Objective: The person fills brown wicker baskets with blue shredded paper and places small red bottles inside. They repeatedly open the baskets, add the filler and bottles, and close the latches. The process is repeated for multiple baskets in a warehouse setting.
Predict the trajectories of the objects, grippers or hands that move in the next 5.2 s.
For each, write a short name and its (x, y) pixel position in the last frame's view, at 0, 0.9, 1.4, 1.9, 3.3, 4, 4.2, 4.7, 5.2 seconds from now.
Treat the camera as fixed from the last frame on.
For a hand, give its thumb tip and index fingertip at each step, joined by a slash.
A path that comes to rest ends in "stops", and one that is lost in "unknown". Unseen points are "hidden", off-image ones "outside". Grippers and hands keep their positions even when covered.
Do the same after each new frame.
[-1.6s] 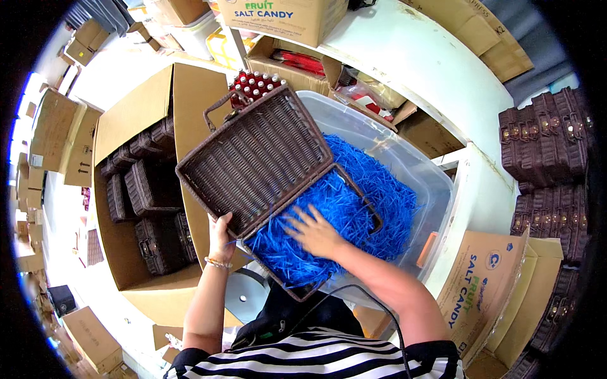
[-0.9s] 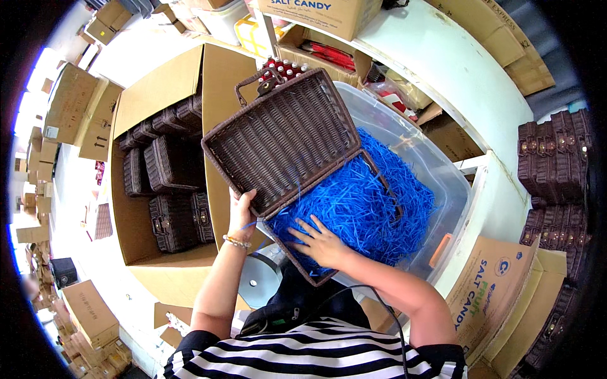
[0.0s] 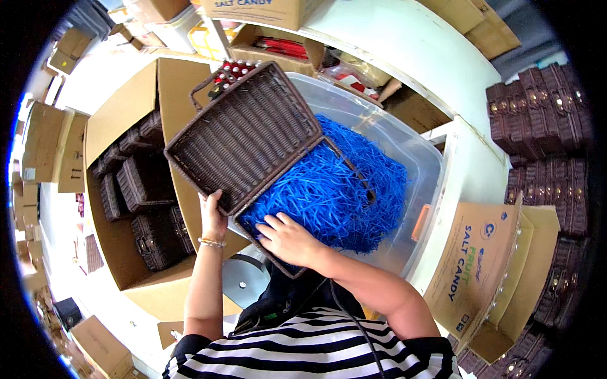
brown wicker basket: (269, 172) (263, 175) (267, 168) (265, 132) (408, 372) stops
bunch of blue shredded paper: (302, 204) (294, 205) (296, 196) (294, 178) (381, 363) (377, 360) (384, 370) stops
small red bottle: hidden hidden hidden hidden hidden hidden hidden (524, 330) (496, 277)
left hand: (219, 192)/(210, 175) (211, 194)/(208, 182) (215, 188)/(211, 176) (180, 146)/(187, 140) (437, 366)/(447, 358) (384, 375)/(397, 378) outside (403, 372)/(410, 372) (409, 286)/(414, 281)
right hand: (270, 243)/(268, 237) (353, 219)/(372, 187) (305, 209)/(306, 208) (391, 185)/(398, 160) outside outside outside (519, 352)/(526, 344) (494, 274)/(495, 274)

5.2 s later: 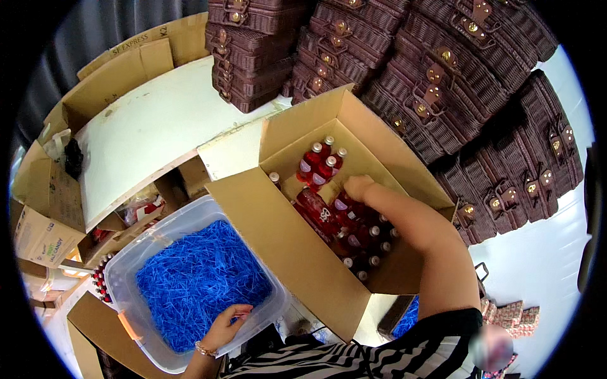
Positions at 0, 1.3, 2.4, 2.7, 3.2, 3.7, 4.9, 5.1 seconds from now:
brown wicker basket: (398, 315) (398, 315) (411, 313) (417, 326) (422, 338) (438, 348) hidden hidden
bunch of blue shredded paper: (409, 319) (409, 319) (413, 342) (418, 353) (426, 362) (433, 368) hidden hidden
small red bottle: (345, 200) (400, 315) (414, 335) (425, 349) (432, 359) (436, 361) hidden hidden
left hand: (247, 318)/(251, 309) (378, 330)/(379, 320) (441, 296)/(437, 290) (444, 313)/(440, 305) (450, 329)/(446, 319) (464, 334)/(462, 327) (206, 345)/(202, 338) (147, 367)/(140, 367)
right hand: (346, 196)/(352, 191) (408, 298)/(415, 298) (417, 369)/(417, 370) (448, 367)/(448, 366) outside (422, 376)/outside (304, 360)/(300, 361) (214, 370)/(209, 367)

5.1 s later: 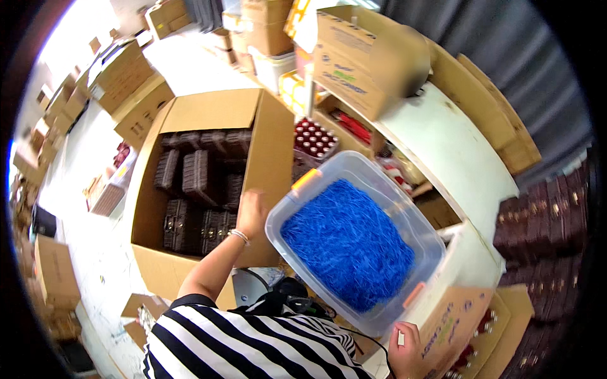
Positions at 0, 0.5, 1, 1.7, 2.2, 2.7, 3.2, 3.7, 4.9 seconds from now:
brown wicker basket: (200, 175) (200, 175) (199, 178) (309, 194) (351, 246) (357, 239) (347, 228) (360, 210) (303, 225)
left hand: (265, 209)/(259, 197) (205, 183)/(178, 177) (195, 180)/(170, 175) (256, 274)/(231, 229) (298, 321)/(319, 319) (304, 325)/(326, 329) (296, 312)/(310, 320) (311, 299)/(267, 237) (257, 178)/(263, 180)
right hand: (376, 325)/(378, 320) (326, 261)/(329, 250) (313, 241)/(315, 230) (404, 193)/(405, 169) (427, 247)/(429, 240) (428, 235)/(428, 231) (421, 224)/(422, 212) (455, 197)/(454, 195) (409, 237)/(421, 229)

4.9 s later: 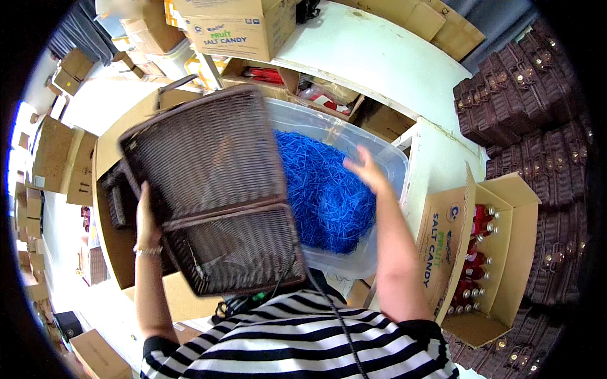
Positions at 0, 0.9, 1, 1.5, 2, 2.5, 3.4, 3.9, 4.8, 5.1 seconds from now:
brown wicker basket: (220, 201) (218, 187) (227, 185) (224, 196) (216, 200) (235, 196) (233, 201) (235, 210) (239, 194) (234, 195)
bunch of blue shredded paper: (343, 207) (360, 150) (367, 146) (264, 201) (243, 197) (265, 210) (268, 215) (267, 227) (266, 215) (264, 222)
left hand: (145, 182)/(159, 179) (163, 196)/(175, 192) (173, 192)/(184, 188) (183, 216)/(188, 211) (185, 223)/(189, 218) (193, 222)/(197, 218) (191, 231)/(199, 223) (198, 239)/(203, 231) (196, 223)/(200, 217) (198, 225)/(197, 219)
right hand: (345, 162)/(361, 147) (382, 159)/(386, 152) (389, 157)/(394, 149) (263, 234)/(259, 233) (264, 237)/(252, 199) (251, 225)/(262, 200) (284, 215)/(300, 195) (287, 220)/(292, 203) (263, 214)/(264, 195) (239, 179)/(256, 144)

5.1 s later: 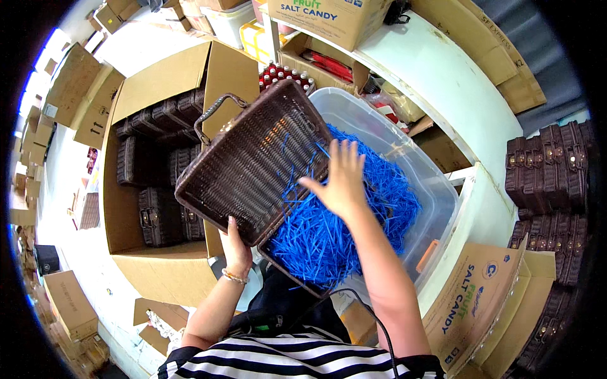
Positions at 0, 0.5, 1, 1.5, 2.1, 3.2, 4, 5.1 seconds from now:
bunch of blue shredded paper: (318, 237) (323, 233) (316, 231) (318, 234) (303, 236) (312, 233) (321, 223) (319, 226)
left hand: (230, 217)/(228, 208) (234, 224)/(227, 214) (225, 222)/(222, 213) (229, 225)/(220, 212) (227, 221)/(219, 210) (227, 216)/(220, 205) (217, 205)/(226, 194) (232, 199)/(230, 189)
right hand: (304, 178)/(337, 142) (297, 187)/(293, 179) (359, 227)/(358, 219) (325, 155)/(330, 149) (288, 214)/(296, 191) (311, 162)/(311, 158) (326, 226)/(352, 204) (320, 256)/(310, 244)

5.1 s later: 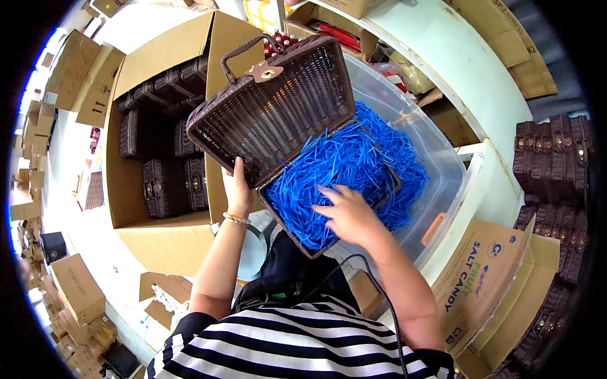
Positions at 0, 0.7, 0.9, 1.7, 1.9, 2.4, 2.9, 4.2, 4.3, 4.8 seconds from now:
brown wicker basket: (296, 150) (301, 143) (302, 143) (319, 139) (318, 139) (319, 123) (344, 75) outside outside outside
bunch of blue shredded paper: (327, 188) (327, 186) (324, 184) (326, 189) (324, 188) (332, 176) (371, 117) outside outside outside
small red bottle: hidden hidden hidden (524, 291) (501, 273) (522, 276) hidden outside outside outside
left hand: (238, 158)/(236, 148) (241, 151)/(239, 142) (243, 150)/(240, 141) (256, 116)/(257, 110) (257, 117)/(255, 111) (250, 98)/(261, 95) (260, 22)/(277, 31) outside outside outside
right hand: (327, 220)/(317, 207) (321, 194)/(320, 157) (321, 198)/(322, 169) (537, 306)/(539, 303) (512, 279)/(516, 280) (534, 283)/(532, 286) unknown

